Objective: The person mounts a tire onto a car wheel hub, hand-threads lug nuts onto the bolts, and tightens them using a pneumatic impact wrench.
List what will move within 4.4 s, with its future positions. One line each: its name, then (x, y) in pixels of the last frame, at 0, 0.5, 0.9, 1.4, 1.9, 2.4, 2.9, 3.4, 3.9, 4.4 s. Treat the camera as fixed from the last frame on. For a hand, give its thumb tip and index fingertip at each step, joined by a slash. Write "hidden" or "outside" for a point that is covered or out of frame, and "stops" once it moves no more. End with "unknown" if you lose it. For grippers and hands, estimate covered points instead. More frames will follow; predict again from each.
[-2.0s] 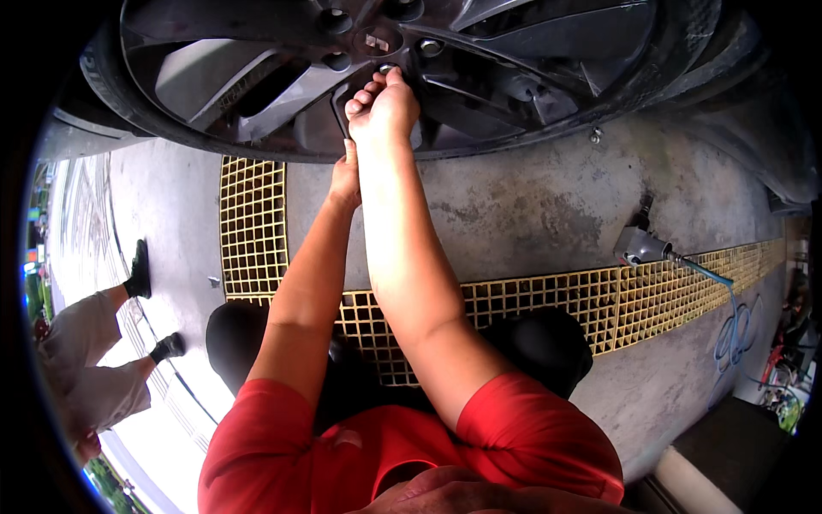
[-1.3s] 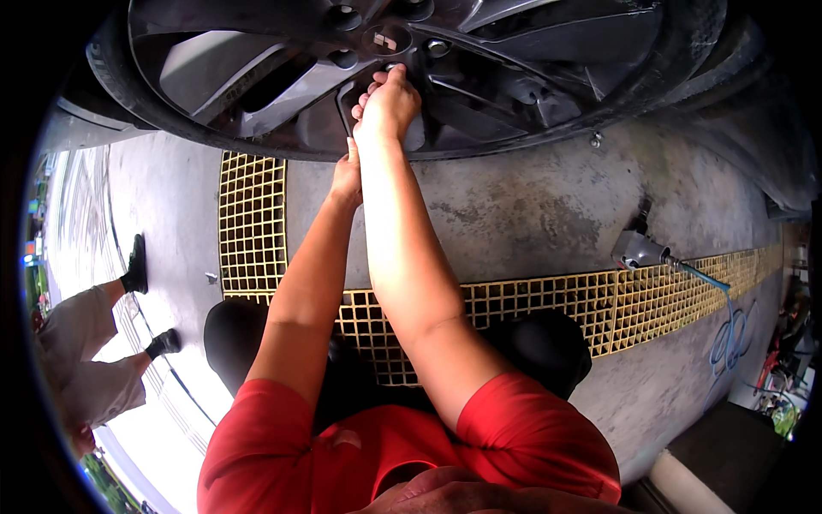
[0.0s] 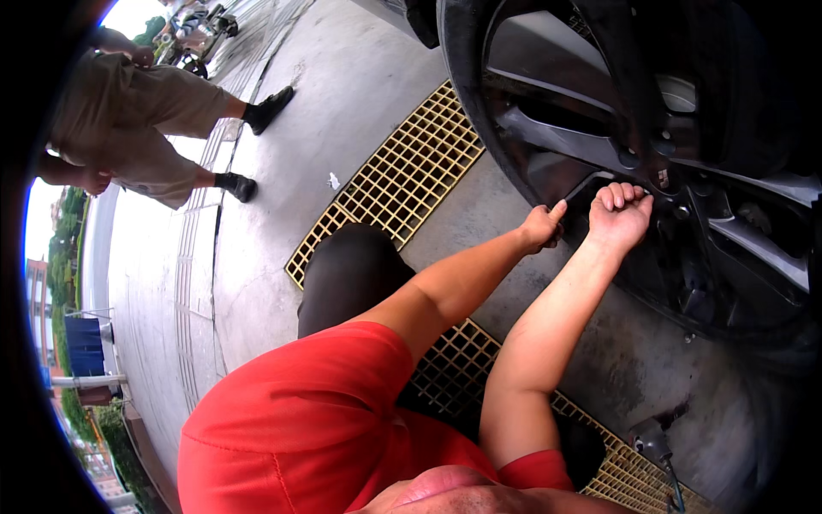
chrome lug nut: hidden hidden hidden (579, 244) (619, 233) (699, 191) (703, 193) (696, 188) (694, 177) (697, 177)
left hand: (564, 199)/(559, 218) (564, 202)/(559, 220) (565, 202)/(561, 224) (585, 198)/(595, 242) (634, 201)/(630, 221) (648, 130)/(631, 149) (604, 7)/(565, 32) (594, 4)/(561, 24) outside/(551, 12) outside
right hand: (652, 193)/(635, 189) (650, 194)/(638, 189) (651, 193)/(633, 189) (610, 240)/(606, 243) (619, 240)/(631, 233) (690, 197)/(702, 203) (694, 186)/(705, 200) (689, 185)/(703, 194) stops

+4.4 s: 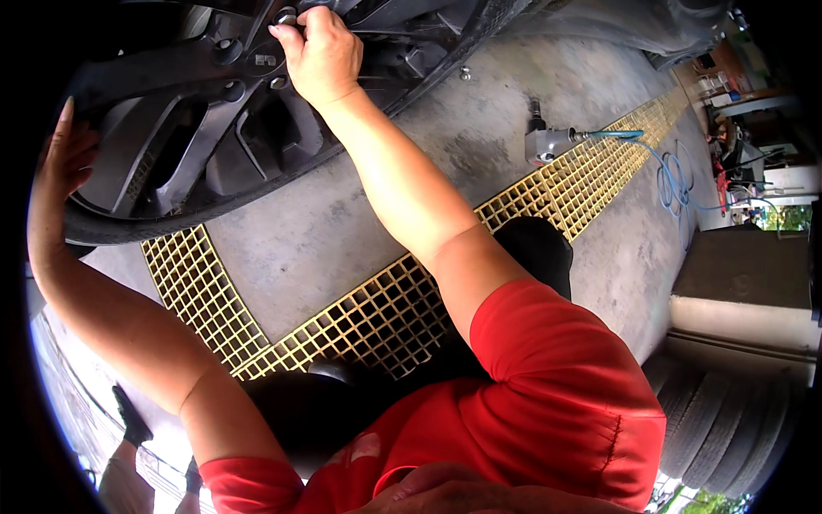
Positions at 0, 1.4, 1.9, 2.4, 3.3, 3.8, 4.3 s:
chrome lug nut: (465, 73) (465, 73) (465, 73) (465, 73) hidden hidden (342, 177)
right hand: (277, 35)/(300, 18) (281, 25)/(293, 13) (279, 20)/(295, 9) (272, 123)/(294, 110) (453, 75)/(456, 64) (434, 129)/(428, 118) (343, 179)/(335, 167)

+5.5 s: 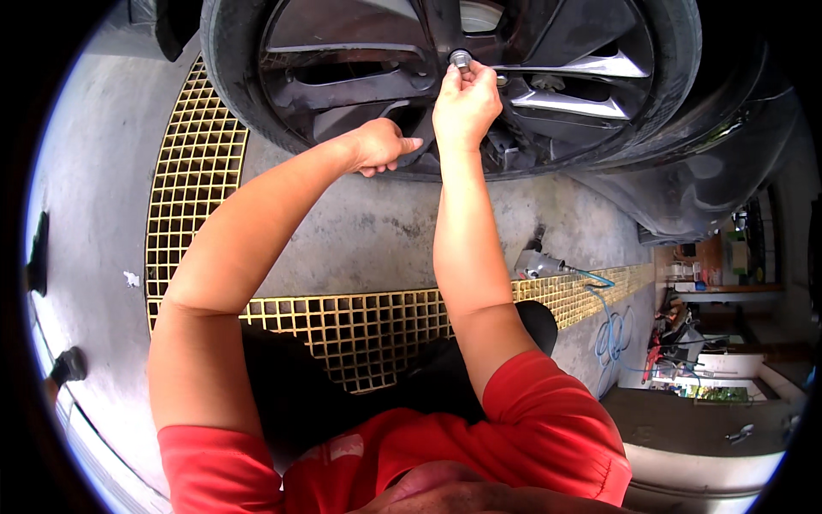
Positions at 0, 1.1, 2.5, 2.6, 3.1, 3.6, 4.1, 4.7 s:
chrome lug nut: hidden hidden (391, 129) (391, 129) (412, 115) (422, 82) stops
left hand: (423, 142)/(401, 157) (413, 160)/(392, 167) (393, 115)/(402, 122) (391, 113)/(401, 120) (400, 96)/(401, 124) (395, 129)/(375, 143) (396, 132)/(370, 147) (396, 139)/(369, 153)
right hand: (455, 67)/(468, 66) (475, 56)/(452, 70) (439, 101)/(433, 111) (427, 112)/(427, 120) (407, 122)/(418, 120) (414, 84)/(428, 88) (422, 79)/(425, 95) (422, 84)/(429, 91)

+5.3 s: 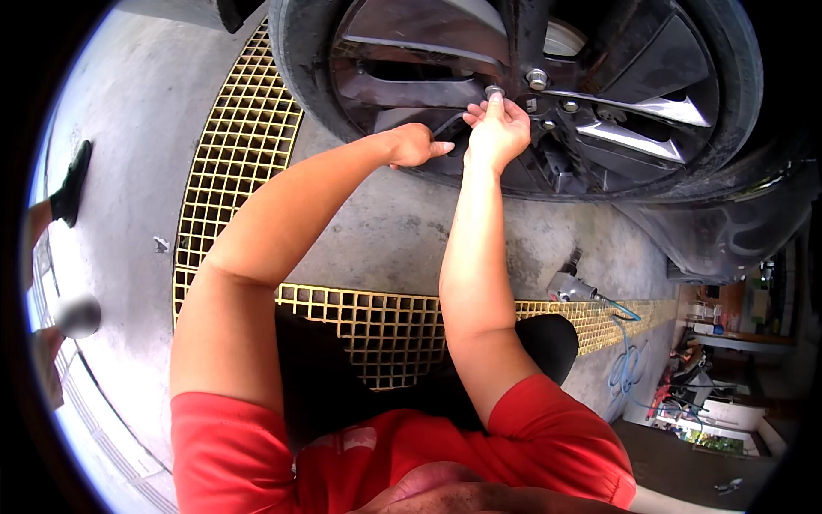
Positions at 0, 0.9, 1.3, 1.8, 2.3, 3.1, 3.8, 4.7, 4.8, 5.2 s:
pneumatic impact wrench: (566, 284) (566, 284) (566, 284) (566, 284) (566, 284) (560, 282) (519, 284) (505, 257) (502, 252) (486, 211)
left hand: (454, 147)/(422, 157) (452, 144)/(421, 154) (452, 145)/(420, 154) (453, 146)/(422, 153) (445, 152)/(419, 154) (419, 284)/(415, 269) (517, 316)/(526, 294) (478, 149)/(495, 162) (479, 134)/(499, 151) (472, 99)/(480, 121)
right hand: (499, 90)/(497, 98) (494, 90)/(493, 107) (516, 92)/(513, 107) (525, 73)/(515, 92) (461, 135)/(440, 171) (571, 281)/(577, 276) (526, 310)/(525, 296) (479, 276)/(503, 240) (465, 267)/(490, 235) (440, 228)/(464, 197)

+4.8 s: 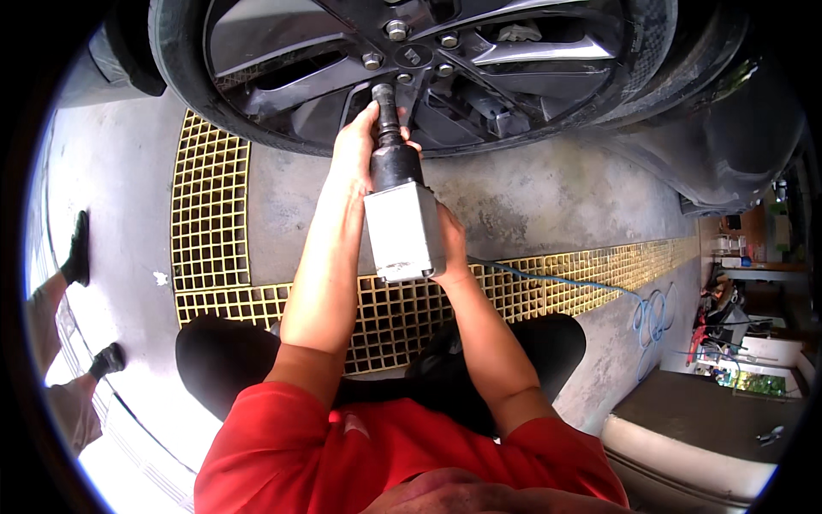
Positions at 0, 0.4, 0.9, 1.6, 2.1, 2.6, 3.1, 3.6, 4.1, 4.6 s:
pneumatic impact wrench: (399, 208) (385, 172) (382, 158) (381, 158) (382, 154) (405, 182) (474, 162) (468, 156) (470, 155) (481, 176)
left hand: (374, 103)/(404, 111) (362, 73)/(381, 89) (364, 64)/(387, 80) (366, 63)/(382, 80) (360, 60)/(379, 76) (375, 79)/(394, 98) (433, 71)/(453, 87) (434, 69)/(455, 82) stops
right hand: (400, 234)/(418, 196) (370, 201)/(387, 166) (367, 190)/(376, 161) (359, 194)/(378, 159) (364, 189)/(380, 155) (381, 204)/(392, 174) (447, 179)/(439, 163) (439, 174)/(433, 158) (440, 172)/(434, 156) (430, 195)/(437, 170)

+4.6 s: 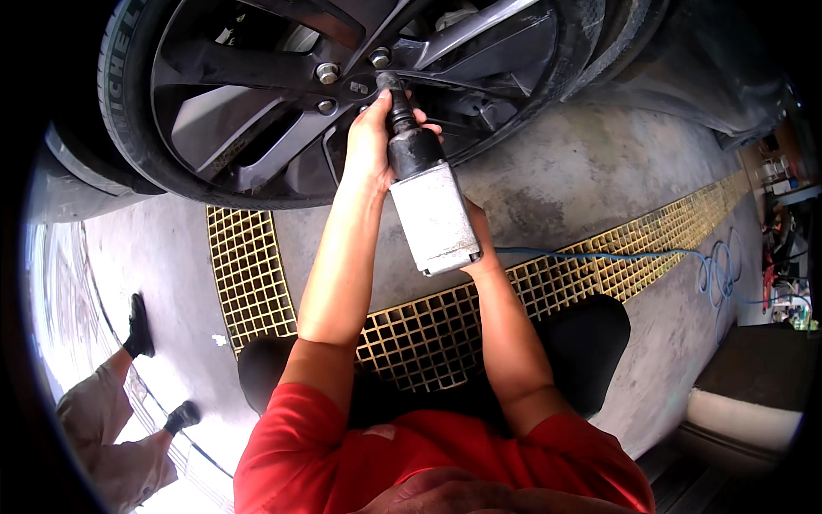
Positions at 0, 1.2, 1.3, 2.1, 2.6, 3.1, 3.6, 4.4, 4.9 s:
pneumatic impact wrench: (428, 197) (402, 164) (398, 175) (365, 184) (373, 180) (367, 188) (395, 210) (394, 197) (390, 199)
left hand: (383, 93)/(411, 94) (377, 65)/(400, 71) (374, 72)/(399, 76) (330, 82)/(348, 96) (330, 80)/(353, 87) (329, 88)/(348, 98) (375, 126)/(383, 134) (364, 114)/(383, 124) (362, 115)/(386, 122)
right hand: (425, 217)/(428, 189) (414, 191)/(419, 160) (411, 205)/(421, 167) (377, 209)/(374, 178) (380, 201)/(380, 174) (378, 222)/(390, 179) (401, 229)/(405, 202) (408, 208)/(402, 192) (401, 212)/(397, 194)

